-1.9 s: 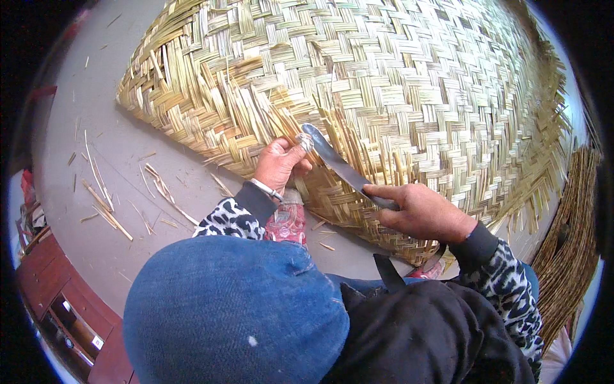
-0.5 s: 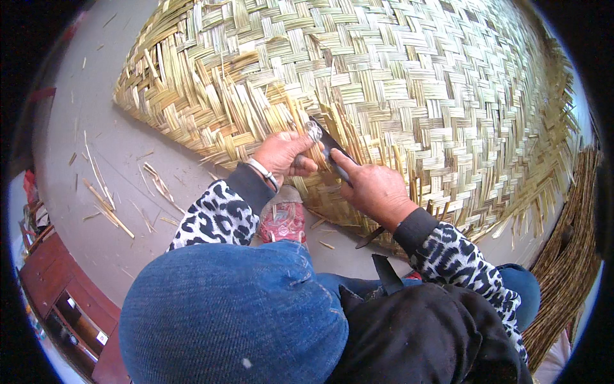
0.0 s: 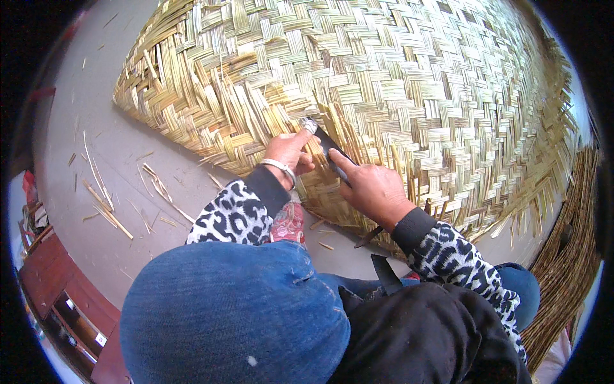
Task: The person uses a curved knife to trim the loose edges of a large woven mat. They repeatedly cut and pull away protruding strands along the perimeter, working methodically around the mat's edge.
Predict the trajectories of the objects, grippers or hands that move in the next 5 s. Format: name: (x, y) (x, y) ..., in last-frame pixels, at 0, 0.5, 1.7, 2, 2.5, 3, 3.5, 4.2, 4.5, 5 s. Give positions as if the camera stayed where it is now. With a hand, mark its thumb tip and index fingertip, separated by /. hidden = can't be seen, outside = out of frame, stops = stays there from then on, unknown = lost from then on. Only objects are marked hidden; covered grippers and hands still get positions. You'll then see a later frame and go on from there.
curved metal knife: (332, 152) (354, 170) (356, 185) (355, 186) (353, 187) (351, 177) (350, 171) (389, 198) (343, 48) (252, 97)
left hand: (309, 131)/(315, 140) (314, 148)/(300, 155) (311, 145)/(312, 153) (302, 139)/(308, 146) (308, 136)/(312, 142) (320, 149)/(323, 155) (324, 141)/(325, 156) (334, 157)/(316, 164) (323, 171)/(309, 178) (237, 125)/(233, 127)
right hand: (350, 183)/(338, 153) (387, 222)/(376, 187) (392, 232)/(377, 202) (389, 230)/(375, 201) (382, 239)/(376, 210) (369, 223)/(364, 189) (369, 211)/(360, 177) (418, 252)/(413, 216) (399, 170)/(382, 108) (291, 126)/(273, 94)

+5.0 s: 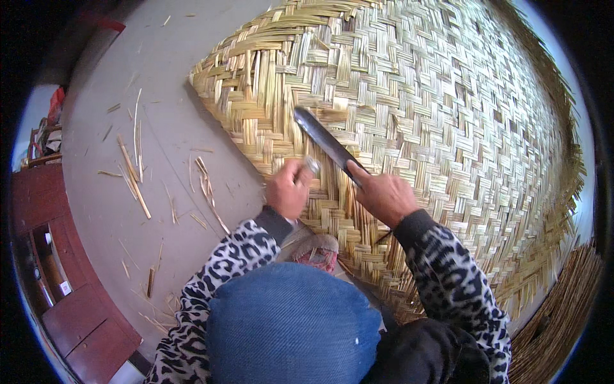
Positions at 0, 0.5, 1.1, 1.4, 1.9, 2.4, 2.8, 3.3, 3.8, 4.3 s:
curved metal knife: (337, 153) (336, 148) (327, 141) (320, 128) (311, 120) (312, 120) (341, 152) (317, 129) (339, 153) (343, 160)
left hand: (312, 169)/(306, 167) (296, 113)/(293, 115) (287, 101)/(288, 105) (287, 101)/(291, 109) (291, 105)/(295, 113) (289, 110)/(278, 112) (289, 102)/(279, 106) (242, 116)/(248, 130) (252, 92)/(244, 82) (261, 89)/(259, 75)
right hand: (360, 191)/(354, 157) (357, 193)/(355, 166) (345, 178)/(342, 161) (334, 161)/(336, 148) (317, 154)/(320, 140) (323, 152)/(322, 136) (359, 188)/(356, 166) (340, 169)/(334, 141) (361, 200)/(359, 169) (362, 209)/(360, 176)

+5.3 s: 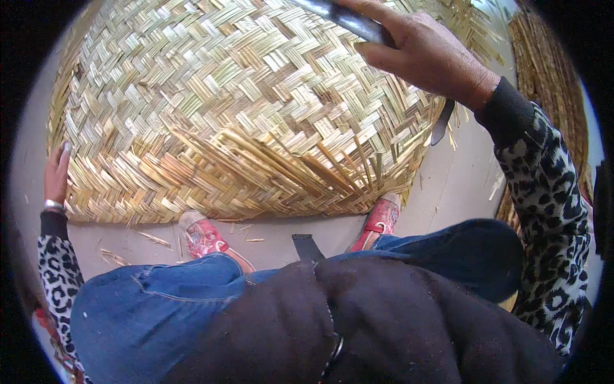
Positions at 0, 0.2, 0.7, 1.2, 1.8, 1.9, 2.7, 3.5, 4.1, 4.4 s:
curved metal knife: (350, 19) (372, 30) (245, 9) (323, 175) (294, 185) (284, 201) (252, 171) (249, 177) (247, 171) (235, 160)
left hand: (67, 146)/(66, 138) (107, 112)/(108, 111) (279, 210)/(268, 203) (241, 161)/(233, 155) (208, 148)/(208, 145) (216, 153)/(216, 153) (213, 167)/(216, 167) (195, 158)/(202, 160) (199, 159)/(203, 163) (214, 161)/(215, 169)
right hand: (366, 44)/(343, 4) (377, 45)/(354, 14) (273, 23)/(237, 19) (382, 203)/(346, 169) (360, 217)/(323, 184) (348, 226)/(309, 199) (296, 192)/(279, 168) (290, 196)/(278, 176) (283, 193)/(273, 171) (268, 181)/(255, 161)

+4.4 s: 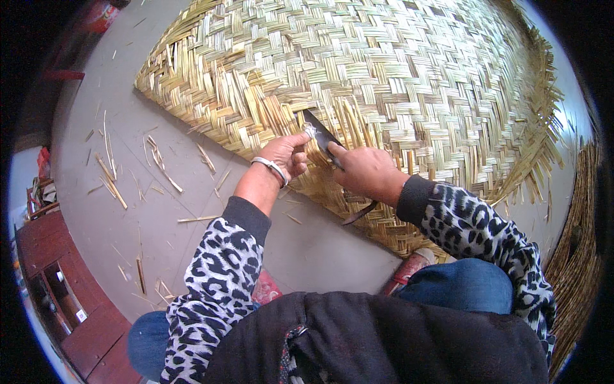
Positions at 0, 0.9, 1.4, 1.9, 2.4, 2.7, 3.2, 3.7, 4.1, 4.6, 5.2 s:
curved metal knife: (325, 140) (340, 149) (406, 145) (363, 172) (346, 159) (344, 152) (342, 149) (345, 154) (381, 181) (406, 184) (384, 197)
left hand: (307, 132)/(303, 138) (310, 134)/(292, 141) (312, 122)/(311, 122) (320, 143)/(317, 151) (318, 135)/(324, 140) (327, 150)/(334, 156) (339, 158)/(345, 164) (328, 148)/(321, 157) (329, 150)/(315, 154) (345, 139)/(348, 135) (342, 149)/(345, 149)
right hand: (342, 171)/(339, 152) (368, 190)/(360, 167) (447, 203)/(416, 152) (390, 208)/(378, 187) (363, 193)/(360, 170) (358, 190)/(355, 163) (359, 190)/(355, 163) (359, 190)/(355, 164) (416, 225)/(405, 198) (451, 228)/(422, 191) (424, 233)/(397, 202)

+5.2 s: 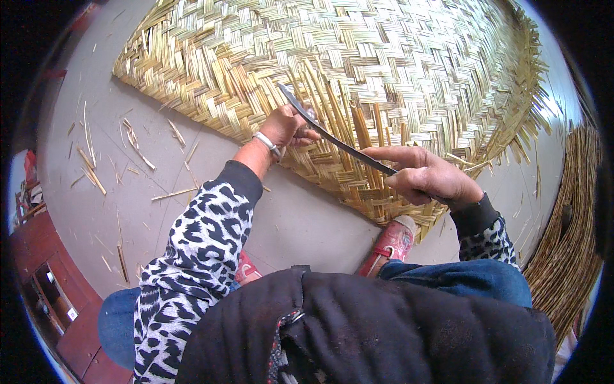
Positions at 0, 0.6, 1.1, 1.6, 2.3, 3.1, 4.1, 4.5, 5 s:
curved metal knife: (347, 149) (329, 171) (349, 149) (342, 141) (334, 141) (325, 124) (333, 136) (395, 163) (362, 187)
left hand: (308, 112)/(312, 113) (320, 124)/(318, 125) (306, 127)/(306, 126) (300, 110)/(305, 112) (297, 114)/(306, 117) (306, 107)/(310, 111) (309, 127)/(291, 130) (296, 108)/(292, 113) (330, 131)/(322, 134)
right hand: (394, 185)/(364, 156) (382, 208)/(350, 181) (381, 182)/(364, 160) (373, 177)/(363, 158) (360, 174)/(352, 157) (340, 158)/(332, 132) (360, 178)/(349, 149) (448, 222)/(422, 188) (417, 229)/(384, 200)

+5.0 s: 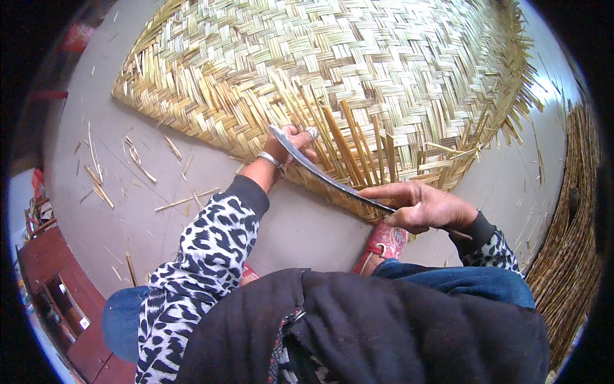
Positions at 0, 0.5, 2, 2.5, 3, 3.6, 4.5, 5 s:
curved metal knife: (336, 183) (343, 152) (339, 109) (335, 152) (341, 152) (326, 142) (338, 150) (371, 151)
left hand: (312, 134)/(306, 138) (298, 131)/(296, 136) (337, 202)/(332, 200) (305, 123)/(301, 127) (302, 130)/(299, 137) (307, 137)/(309, 142) (311, 145)/(295, 150) (319, 132)/(318, 134)
right hand: (395, 222)/(361, 195) (385, 191)/(361, 165) (370, 131)/(361, 116) (377, 192)/(352, 163) (369, 181)/(358, 164) (338, 172)/(334, 149) (367, 186)/(356, 162) (411, 190)/(386, 162)

